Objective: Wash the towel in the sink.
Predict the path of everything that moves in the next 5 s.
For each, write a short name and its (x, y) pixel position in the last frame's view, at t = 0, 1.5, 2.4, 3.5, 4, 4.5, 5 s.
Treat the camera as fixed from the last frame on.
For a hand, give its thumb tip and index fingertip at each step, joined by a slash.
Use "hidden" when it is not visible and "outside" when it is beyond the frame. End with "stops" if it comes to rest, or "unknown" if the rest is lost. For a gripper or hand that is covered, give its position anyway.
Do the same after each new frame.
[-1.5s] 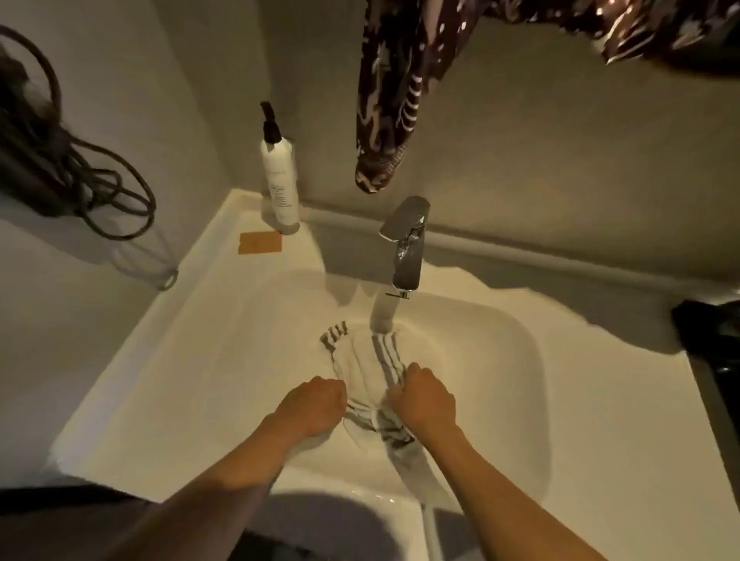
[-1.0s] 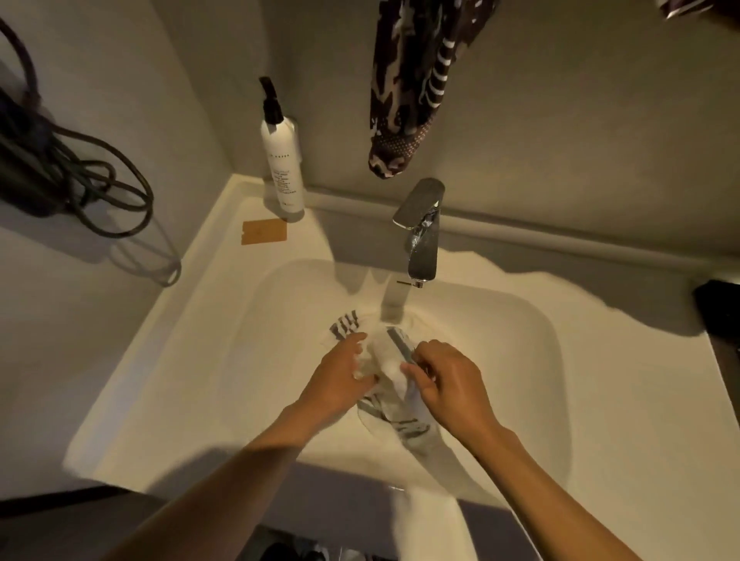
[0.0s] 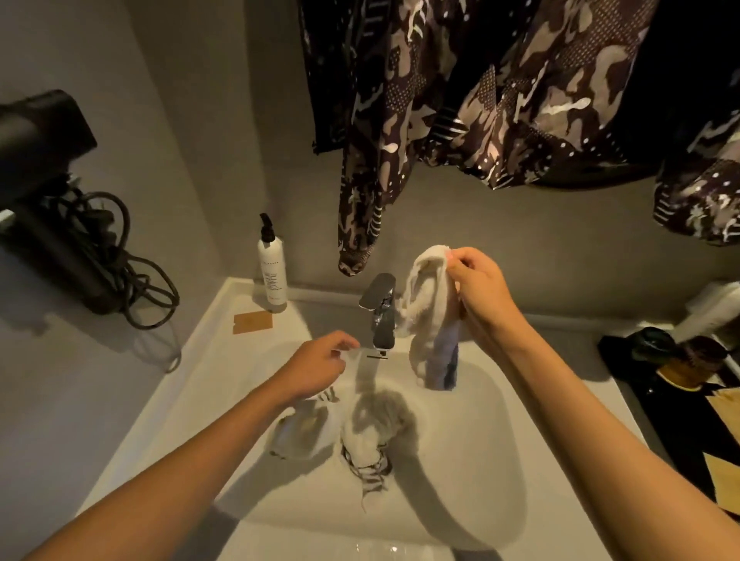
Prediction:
white towel with grey stripes: (431, 315) (391, 395) (364, 397) (397, 370) (414, 374) (377, 396) (416, 369)
left hand: (342, 363)/(357, 351) (409, 373)/(401, 367) (374, 375)/(371, 383) (358, 349)/(376, 349) (438, 335)/(432, 341) (386, 373)/(379, 372) (416, 376)/(418, 389)
right hand: (447, 260)/(437, 268) (367, 418)/(369, 413) (365, 417)/(370, 403) (420, 369)/(397, 380) (386, 400)/(385, 396) (382, 414)/(387, 408) (412, 380)/(412, 378)

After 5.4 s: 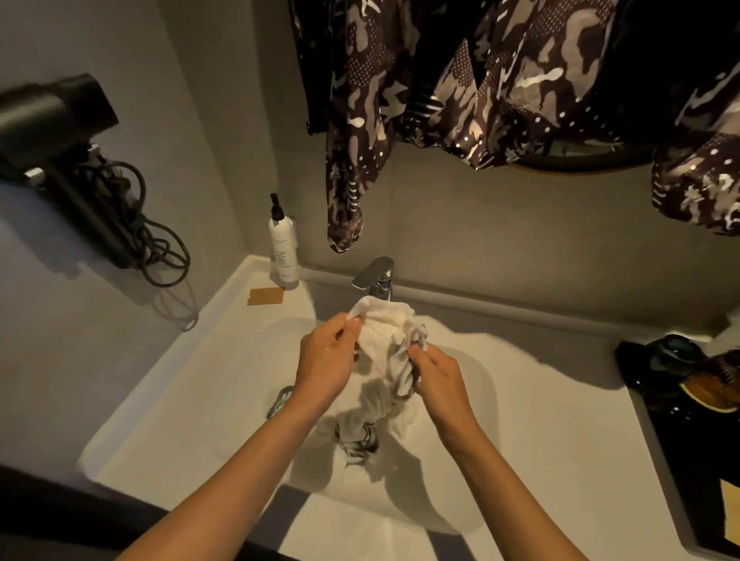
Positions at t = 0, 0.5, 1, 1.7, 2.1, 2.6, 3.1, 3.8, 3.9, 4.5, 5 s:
white towel with grey stripes: (388, 338) (378, 271) (344, 284) (372, 318) (401, 299) (405, 270) (420, 380) (411, 370) (413, 348) (431, 302) (472, 240)
left hand: (357, 316)/(364, 335) (392, 196)/(389, 218) (323, 204)/(330, 219) (363, 261)/(364, 263) (361, 249)/(359, 262) (242, 156)/(265, 171) (343, 347)/(396, 376) (330, 324)/(334, 313) (311, 326)/(317, 319) (302, 260)/(312, 253) (418, 51)/(416, 17)
right hand: (410, 347)/(394, 360) (377, 314)/(367, 296) (376, 257)/(366, 246) (406, 264)/(384, 256) (443, 249)/(432, 279) (526, 196)/(490, 220) (417, 388)/(416, 364) (535, 332)/(500, 338) (552, 309)/(531, 304) (592, 280)/(574, 270) (584, 365)/(626, 347)

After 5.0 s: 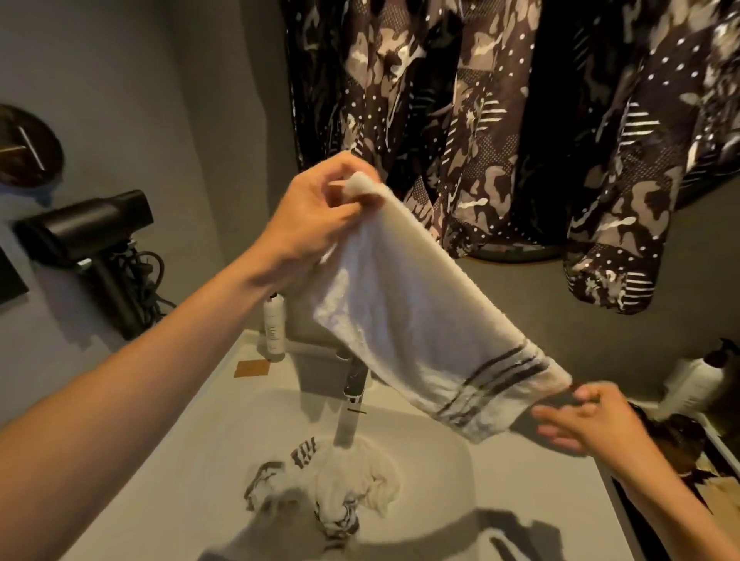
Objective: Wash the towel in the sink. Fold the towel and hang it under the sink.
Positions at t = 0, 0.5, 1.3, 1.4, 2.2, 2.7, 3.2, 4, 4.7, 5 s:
white towel with grey stripes: (422, 318) (388, 430) outside outside outside outside outside outside outside outside
left hand: (382, 202)/(380, 189) (420, 295)/(413, 286) (413, 507)/(461, 551) outside outside outside outside outside outside outside
right hand: (527, 421)/(560, 405) (390, 364)/(377, 373) (483, 532)/(468, 493) outside outside outside outside outside outside outside

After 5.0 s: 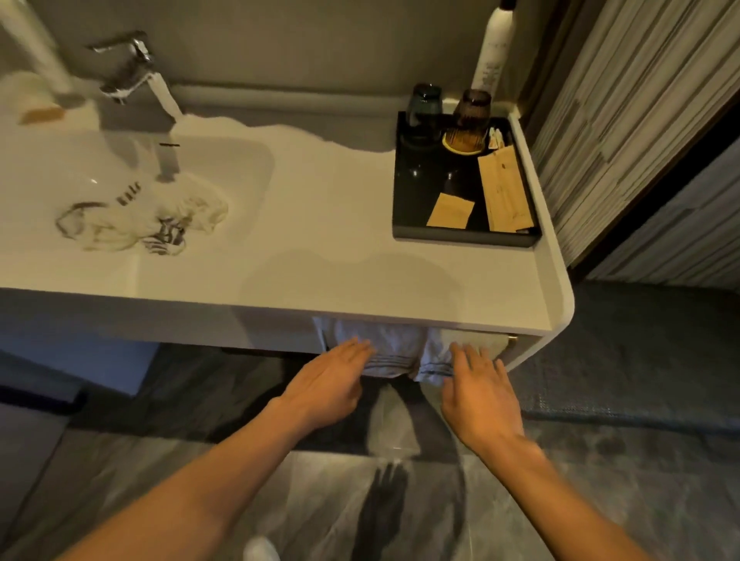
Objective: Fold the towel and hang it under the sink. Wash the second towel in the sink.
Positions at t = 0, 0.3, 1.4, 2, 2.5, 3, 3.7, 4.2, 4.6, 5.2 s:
white towel with grey stripes: (97, 227) (97, 227) (97, 227) (51, 187) (62, 178) (73, 139) (97, 154) (116, 234) (107, 247) (83, 123)
left hand: (352, 381)/(370, 343) (154, 312)/(182, 272) (29, 229)/(52, 228) (20, 171)/(58, 209) (32, 108)/(67, 136) (67, 108)/(63, 85) (90, 127)/(72, 113) (107, 196)/(113, 205) (91, 205)/(90, 210) (22, 83)/(67, 111)
right hand: (451, 384)/(457, 354) (273, 254)/(294, 248) (93, 211)/(101, 211) (31, 153)/(31, 153) (42, 143)/(47, 143) (29, 65)/(11, 106) (46, 156)/(49, 156) (91, 217)/(107, 211) (88, 246)/(101, 244) outside/(39, 114)

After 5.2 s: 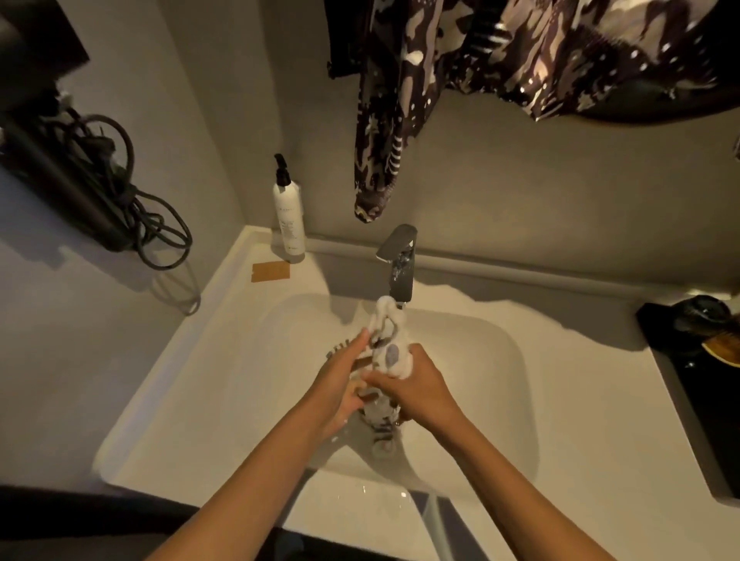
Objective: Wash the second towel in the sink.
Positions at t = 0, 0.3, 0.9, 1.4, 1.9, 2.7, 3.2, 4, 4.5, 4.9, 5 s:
white towel with grey stripes: (388, 345) (404, 328) (456, 272) (384, 306) (444, 310) (417, 343) (414, 304) (382, 364) (406, 325) (460, 269) (460, 257)
left hand: (373, 332)/(386, 342) (386, 323)/(401, 323) (391, 162)/(399, 180) (377, 186)/(356, 211) (336, 175)/(350, 206) (363, 312)/(365, 303) (315, 248)/(325, 256) (326, 273)/(321, 283) (283, 285)/(297, 251) (297, 193)/(303, 204) (299, 140)/(309, 165)
right hand: (362, 372)/(378, 358) (408, 349)/(396, 340) (488, 291)/(485, 295) (451, 288)/(446, 273) (517, 205)/(422, 230) (468, 308)/(461, 321) (512, 274)/(477, 283) (442, 335)/(439, 356) (555, 291)/(546, 308) (690, 188)/(650, 212) (701, 178)/(656, 205)

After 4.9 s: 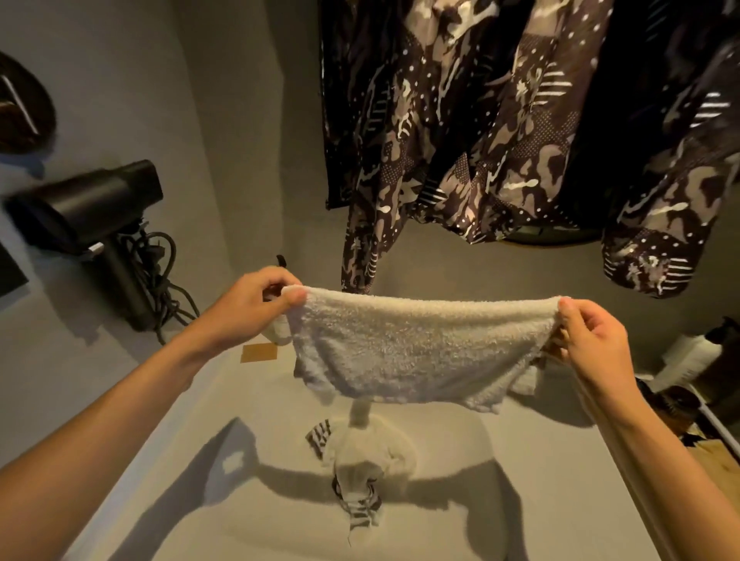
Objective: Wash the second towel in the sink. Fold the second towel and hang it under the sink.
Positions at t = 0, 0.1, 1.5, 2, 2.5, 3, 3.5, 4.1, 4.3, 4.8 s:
white towel with grey stripes: (419, 347) (417, 338) (450, 514) outside outside outside outside outside outside outside
left hand: (303, 291)/(307, 299) (310, 260)/(315, 274) (386, 423)/(445, 472) outside outside outside outside outside outside outside
right hand: (561, 296)/(542, 310) (567, 290)/(546, 305) (469, 462)/(462, 433) outside outside outside outside outside outside outside

